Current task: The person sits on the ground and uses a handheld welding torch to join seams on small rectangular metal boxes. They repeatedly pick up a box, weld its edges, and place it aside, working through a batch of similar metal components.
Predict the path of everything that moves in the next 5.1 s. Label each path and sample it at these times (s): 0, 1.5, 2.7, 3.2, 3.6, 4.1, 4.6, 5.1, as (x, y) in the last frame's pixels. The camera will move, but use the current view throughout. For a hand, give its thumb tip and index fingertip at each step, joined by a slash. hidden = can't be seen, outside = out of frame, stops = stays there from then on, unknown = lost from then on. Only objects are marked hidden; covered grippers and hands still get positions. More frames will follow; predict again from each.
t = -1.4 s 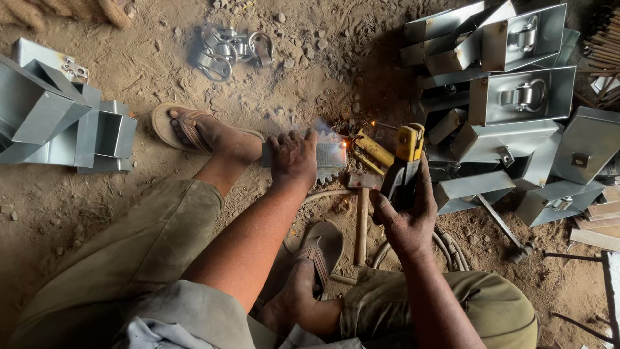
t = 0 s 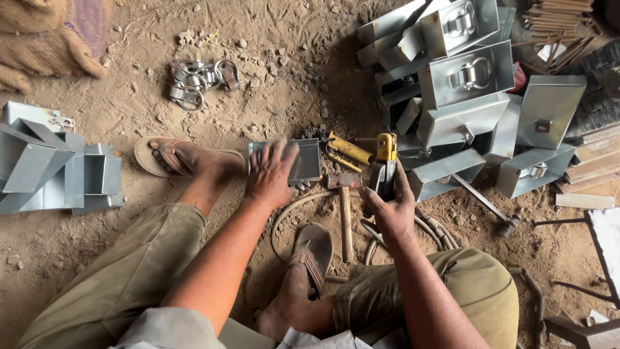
yellow and black welding electrode holder: (385, 165) (358, 155) (353, 158) (354, 161) (361, 157) (352, 159) (352, 159) (358, 156)
open rectangular metal box: (286, 161) (303, 152) (301, 155) stops
left hand: (285, 189)/(291, 150) (298, 178)/(296, 127) (295, 184)/(292, 126) (294, 172)/(291, 147) (293, 182)/(290, 139) (292, 181)/(292, 135) (292, 174)/(290, 134) (292, 180)/(291, 132)
right hand: (361, 190)/(393, 157) (347, 164)/(362, 150) (341, 167)/(355, 154) (345, 165)/(354, 149) (348, 164)/(364, 148) (339, 167)/(352, 152) (340, 173)/(343, 159) (344, 166)/(359, 151)

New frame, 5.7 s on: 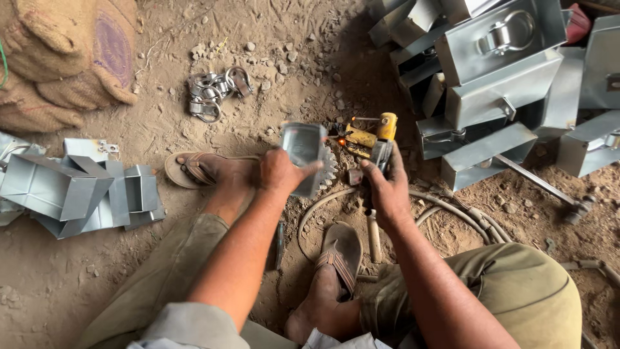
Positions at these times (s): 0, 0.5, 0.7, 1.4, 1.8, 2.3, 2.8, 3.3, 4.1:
yellow and black welding electrode holder: (382, 150) (398, 157) (391, 165) (384, 164) (382, 165) (380, 166) (386, 161) (380, 164) (395, 158)
open rectangular metal box: (302, 158) (308, 145) (310, 152) (317, 155) stops
left hand: (323, 164)/(286, 153) (288, 156)/(329, 129) (306, 176)/(327, 130) (322, 187)/(324, 134) (322, 185)/(324, 133) (327, 179)/(324, 138) (321, 182)/(323, 139) (323, 183)/(326, 133) (323, 176)/(327, 140)
right hand: (365, 167)/(392, 142) (382, 167)/(397, 149) (376, 176)/(393, 157) (367, 176)/(384, 156) (366, 175)/(383, 157) (365, 175)/(374, 158) (369, 173)/(389, 154) (363, 174)/(376, 158) (379, 171)/(399, 152)

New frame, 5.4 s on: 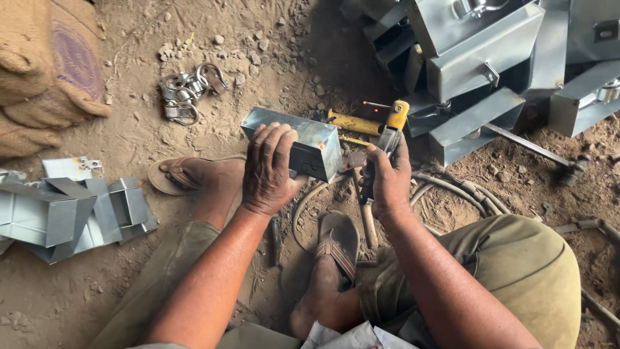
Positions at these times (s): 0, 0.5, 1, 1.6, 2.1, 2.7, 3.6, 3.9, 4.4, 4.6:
yellow and black welding electrode holder: (389, 139) (381, 141) (354, 159) (350, 156) (350, 156) (353, 152) (347, 156) (352, 152) (397, 131) (391, 134)
left hand: (305, 172)/(293, 132) (313, 170)/(275, 120) (304, 160)/(266, 122) (307, 161)/(268, 126) (307, 151)/(274, 132) (304, 159)/(269, 123) (306, 154)/(269, 122) (303, 156)/(270, 124) (312, 181)/(262, 130) (314, 182)/(261, 128)
right hand: (371, 148)/(386, 128) (364, 156)/(391, 131) (339, 180)/(362, 151) (335, 176)/(359, 146) (336, 180)/(342, 156) (337, 172)/(364, 143) (333, 175)/(344, 153) (339, 170)/(347, 165) (379, 145)/(392, 122) (375, 150)/(390, 126)

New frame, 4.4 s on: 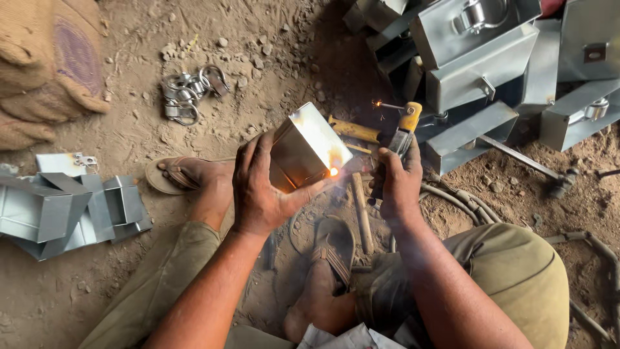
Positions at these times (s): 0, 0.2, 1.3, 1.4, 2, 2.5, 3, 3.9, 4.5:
yellow and black welding electrode holder: (401, 140) (395, 142) (390, 155) (387, 154) (376, 174) (383, 171) (407, 173) (377, 164) (355, 171)
open rectangular metal box: (305, 150) (304, 149) (281, 80) (291, 63) stops
open rectangular metal box: (29, 210) (29, 210) (29, 210) (29, 210) (31, 224) (25, 202) (296, 172) (295, 158) (296, 157)
left hand: (320, 184)/(274, 132) (323, 185)/(274, 129) (263, 109)/(264, 54) (266, 126)/(263, 81) (41, 206)/(3, 223) (59, 191)/(62, 191) (279, 192)/(277, 188) (296, 177)/(286, 152) (301, 183)/(288, 146)
right hand: (383, 153)/(396, 131) (380, 158)/(394, 135) (379, 167)/(383, 150) (375, 167)/(380, 154) (367, 180)/(367, 165) (373, 184)/(379, 174) (394, 191)/(411, 161) (366, 197)/(393, 148) (339, 201)/(368, 153)

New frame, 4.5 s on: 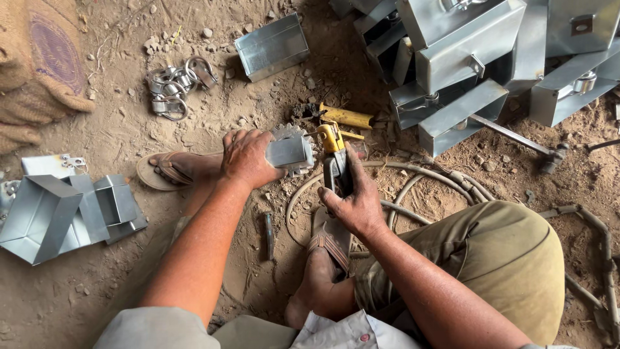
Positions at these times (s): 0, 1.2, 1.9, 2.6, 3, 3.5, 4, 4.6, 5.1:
yellow and black welding electrode holder: (336, 162) (338, 161) (333, 164) (331, 162) (342, 154) (340, 154) (354, 151) (336, 154) (330, 156)
left hand: (285, 178)/(271, 141) (284, 178)/(271, 142) (285, 179)/(272, 142) (287, 176)/(270, 140) (283, 179)/(271, 142) (279, 181)/(274, 144) (270, 181)/(279, 177) (290, 150)/(268, 133) (283, 148)/(271, 133)
right hand: (322, 193)/(349, 143) (321, 189)/(349, 142) (318, 195)/(345, 145) (326, 201)/(341, 149) (324, 186)/(356, 141) (326, 186)/(354, 141) (338, 174)/(366, 136) (324, 167)/(342, 141) (318, 171)/(339, 146)

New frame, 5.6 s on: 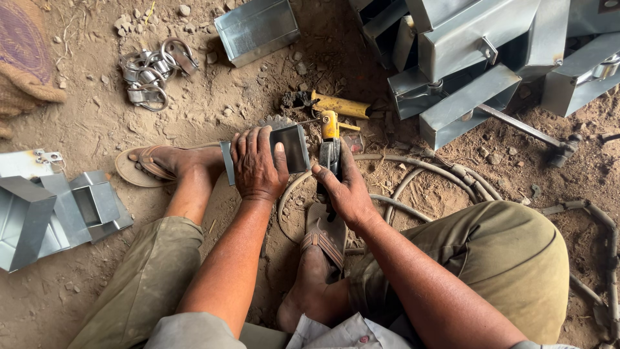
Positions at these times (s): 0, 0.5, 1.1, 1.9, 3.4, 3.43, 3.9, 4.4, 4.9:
yellow and black welding electrode holder: (329, 151) (328, 151) (329, 150) (329, 153) (359, 137) (361, 137) (369, 136) (350, 139) (336, 147)
open rectangular metal box: (265, 154) (264, 155) (265, 154) (264, 154) (273, 159) (273, 159) (281, 156) (275, 147) (271, 152)
left hand: (278, 143)/(266, 126) (278, 145)/(266, 126) (277, 143)/(265, 126) (277, 146)/(265, 127) (286, 189)/(264, 124) (287, 188)/(260, 124) (288, 157)/(248, 126) (317, 177)/(268, 113) (296, 137)/(276, 122)
right hand: (315, 168)/(335, 138) (316, 168)/(329, 136) (314, 167)/(329, 140) (316, 168)/(326, 147) (344, 154)/(365, 120) (345, 154)/(366, 120) (353, 152)/(373, 117) (337, 157)/(357, 129) (322, 162)/(348, 131)

